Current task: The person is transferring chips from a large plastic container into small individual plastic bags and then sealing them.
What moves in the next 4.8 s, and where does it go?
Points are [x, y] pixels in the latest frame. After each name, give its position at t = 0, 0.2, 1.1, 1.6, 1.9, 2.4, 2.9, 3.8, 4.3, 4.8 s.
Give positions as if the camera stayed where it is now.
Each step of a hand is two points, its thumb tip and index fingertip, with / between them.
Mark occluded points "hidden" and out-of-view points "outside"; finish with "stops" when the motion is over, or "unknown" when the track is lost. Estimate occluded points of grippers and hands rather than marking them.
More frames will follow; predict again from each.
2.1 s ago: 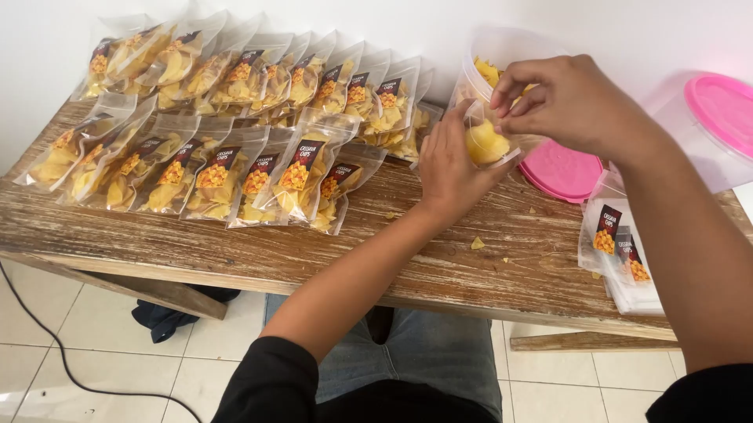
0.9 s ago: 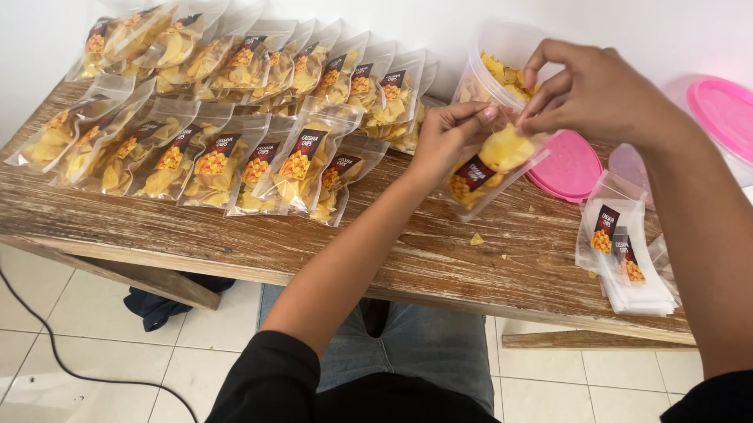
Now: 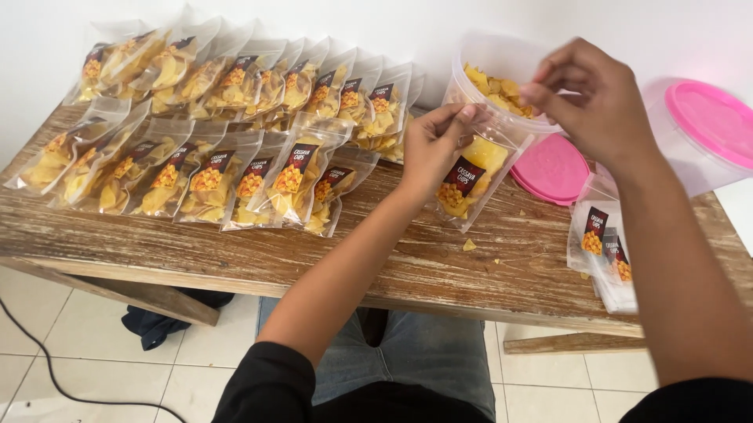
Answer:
clear cassava chips pouch: [473, 172] [473, 167] [487, 190] [486, 187] [490, 190] [493, 190] [485, 188] [491, 179] [490, 189] [490, 187]
left hand: [474, 110]/[484, 107] [472, 102]/[477, 102] [508, 148]/[499, 145] [502, 146]/[499, 138] [508, 147]/[505, 141] [514, 153]/[507, 145] [503, 149]/[501, 146] [489, 131]/[489, 134] [496, 148]/[492, 147] [507, 154]/[506, 143]
right hand: [519, 102]/[531, 92] [507, 140]/[514, 138] [507, 153]/[512, 148] [504, 153]/[508, 150] [506, 153]/[510, 151] [516, 146]/[518, 141] [503, 150]/[507, 146] [524, 143]/[524, 142] [502, 152]/[508, 147] [502, 152]/[511, 148]

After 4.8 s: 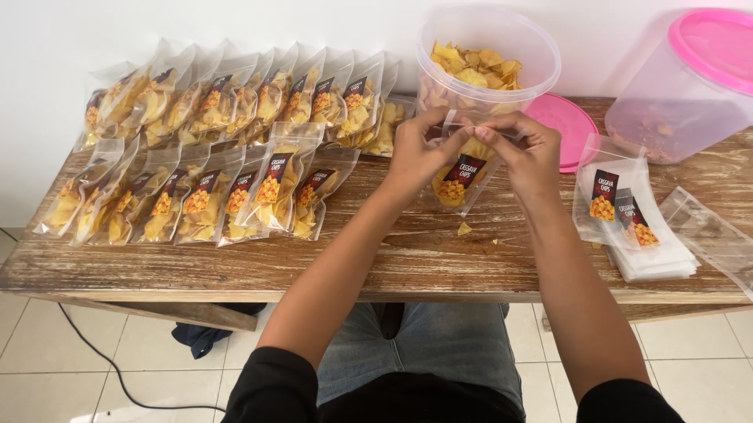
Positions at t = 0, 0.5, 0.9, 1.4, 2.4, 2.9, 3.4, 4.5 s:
clear cassava chips pouch: [465, 167] [457, 161] [454, 161] [454, 160] [469, 150] [454, 135] [268, 152] [233, 174]
left hand: [478, 130]/[475, 119] [458, 117]/[458, 117] [481, 125]/[479, 121] [458, 120]/[449, 119] [454, 113]/[445, 68] [457, 188]/[446, 123] [269, 165]/[253, 139] [503, 210]/[511, 196]
right hand: [470, 129]/[478, 123] [480, 122]/[486, 119] [472, 125]/[481, 119] [486, 115]/[487, 122] [514, 107]/[511, 108] [516, 111]/[517, 94] [519, 111]/[506, 111] [620, 174]/[645, 163]

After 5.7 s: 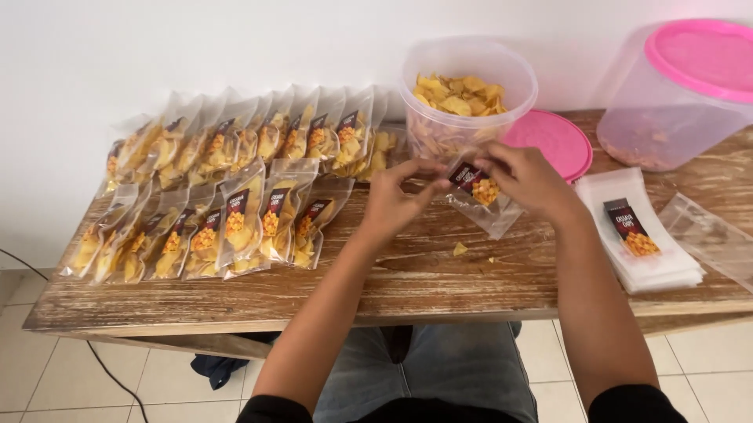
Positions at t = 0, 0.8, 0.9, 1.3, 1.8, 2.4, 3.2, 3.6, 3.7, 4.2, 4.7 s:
clear cassava chips pouch: [482, 192] [455, 198] [455, 198] [463, 207] [466, 206] [465, 182] [467, 169] [462, 204] [468, 208] [472, 207] [448, 209]
left hand: [449, 185]/[444, 169] [448, 180]/[445, 190] [446, 174]/[453, 186] [449, 175]/[452, 197] [455, 186]/[450, 210] [452, 193]/[439, 212] [452, 197]/[444, 207] [477, 228]/[454, 159] [480, 238]/[469, 166] [513, 232]/[510, 214] [483, 211]/[485, 176]
right hand: [483, 172]/[474, 167] [442, 198]/[462, 202] [445, 197]/[461, 203] [445, 198]/[453, 206] [449, 204]/[450, 208] [444, 207]/[455, 203] [455, 194]/[468, 198] [465, 213]/[475, 206] [470, 219]/[472, 207] [503, 227]/[500, 207] [428, 97]/[434, 79]

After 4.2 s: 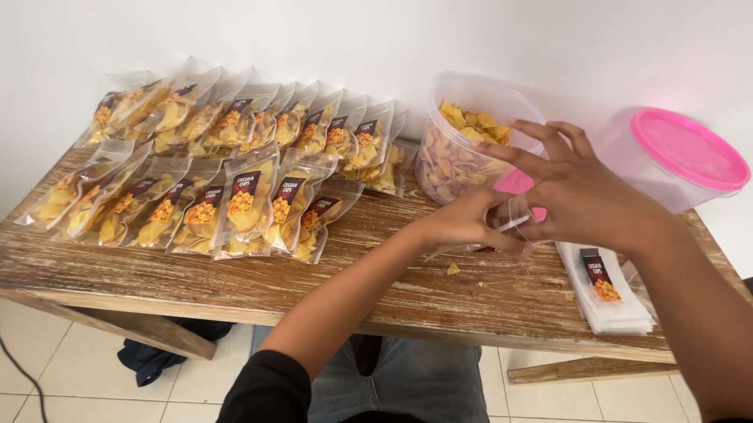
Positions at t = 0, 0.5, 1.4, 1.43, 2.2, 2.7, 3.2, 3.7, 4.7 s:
clear cassava chips pouch: [488, 226] [462, 224] [461, 224] [460, 223] [455, 218] stops
handful of yellow chips: hidden hidden hidden hidden [504, 114] [519, 109] [495, 170] [482, 169] hidden
left hand: [526, 253]/[522, 237] [495, 231]/[499, 200] [489, 217]/[494, 192] [489, 216]/[494, 191] [487, 214]/[493, 198] [484, 209]/[500, 180] [482, 218]/[498, 201] [481, 215]/[497, 199] [478, 214]/[503, 209]
right hand: [513, 248]/[510, 230] [452, 120]/[457, 105] [446, 126]/[454, 116] [446, 123]/[454, 111] [506, 130]/[499, 115] [520, 126]/[513, 108] [499, 183]/[479, 163] [497, 181]/[483, 153] [499, 137]/[492, 133]

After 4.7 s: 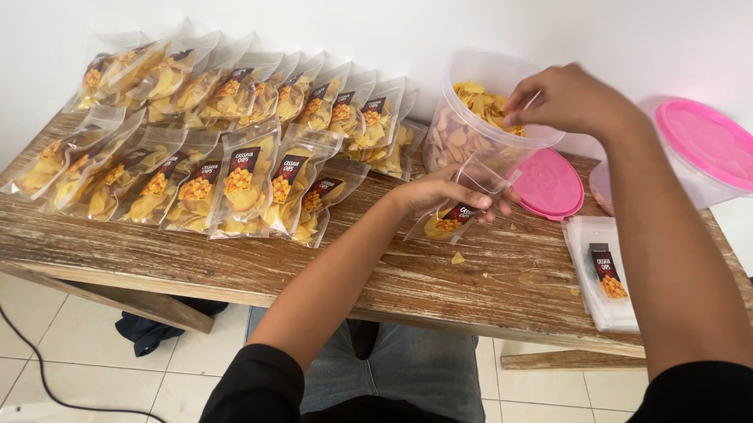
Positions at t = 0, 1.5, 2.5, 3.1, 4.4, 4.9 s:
handful of yellow chips: hidden hidden [526, 110] [501, 152] hidden hidden
left hand: [488, 204]/[514, 200] [474, 158]/[505, 180] [491, 185]/[500, 188] [495, 206]/[509, 193] [491, 196]/[503, 183] [493, 200]/[503, 189]
right hand: [515, 121]/[507, 117] [517, 134]/[503, 141] [529, 114]/[527, 118] [501, 152]/[500, 155] [489, 118]/[472, 93] [498, 119]/[493, 116]

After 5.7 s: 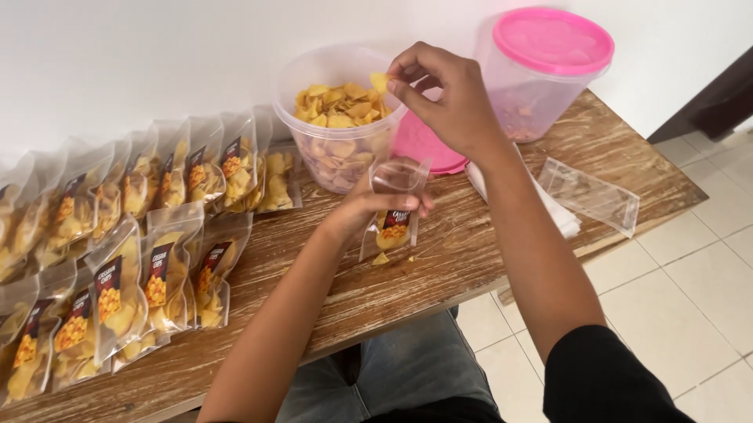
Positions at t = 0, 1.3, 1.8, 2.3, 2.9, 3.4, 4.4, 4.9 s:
clear cassava chips pouch: [394, 211] [453, 193] [440, 195] [428, 191] [426, 202] [428, 202] [434, 201] [444, 196]
left hand: [419, 203]/[427, 173] [473, 186]/[493, 174] [456, 186]/[472, 172] [438, 179]/[459, 164] [431, 187]/[456, 172] [436, 184]/[455, 159] [448, 200]/[463, 167] [462, 193]/[474, 167]
right hand: [391, 85]/[391, 80] [413, 87]/[413, 88] [359, 101]/[351, 97] [374, 100]/[370, 97] [365, 129]/[347, 120] [361, 126]/[347, 121] [371, 129]/[353, 119] [372, 133]/[353, 123]

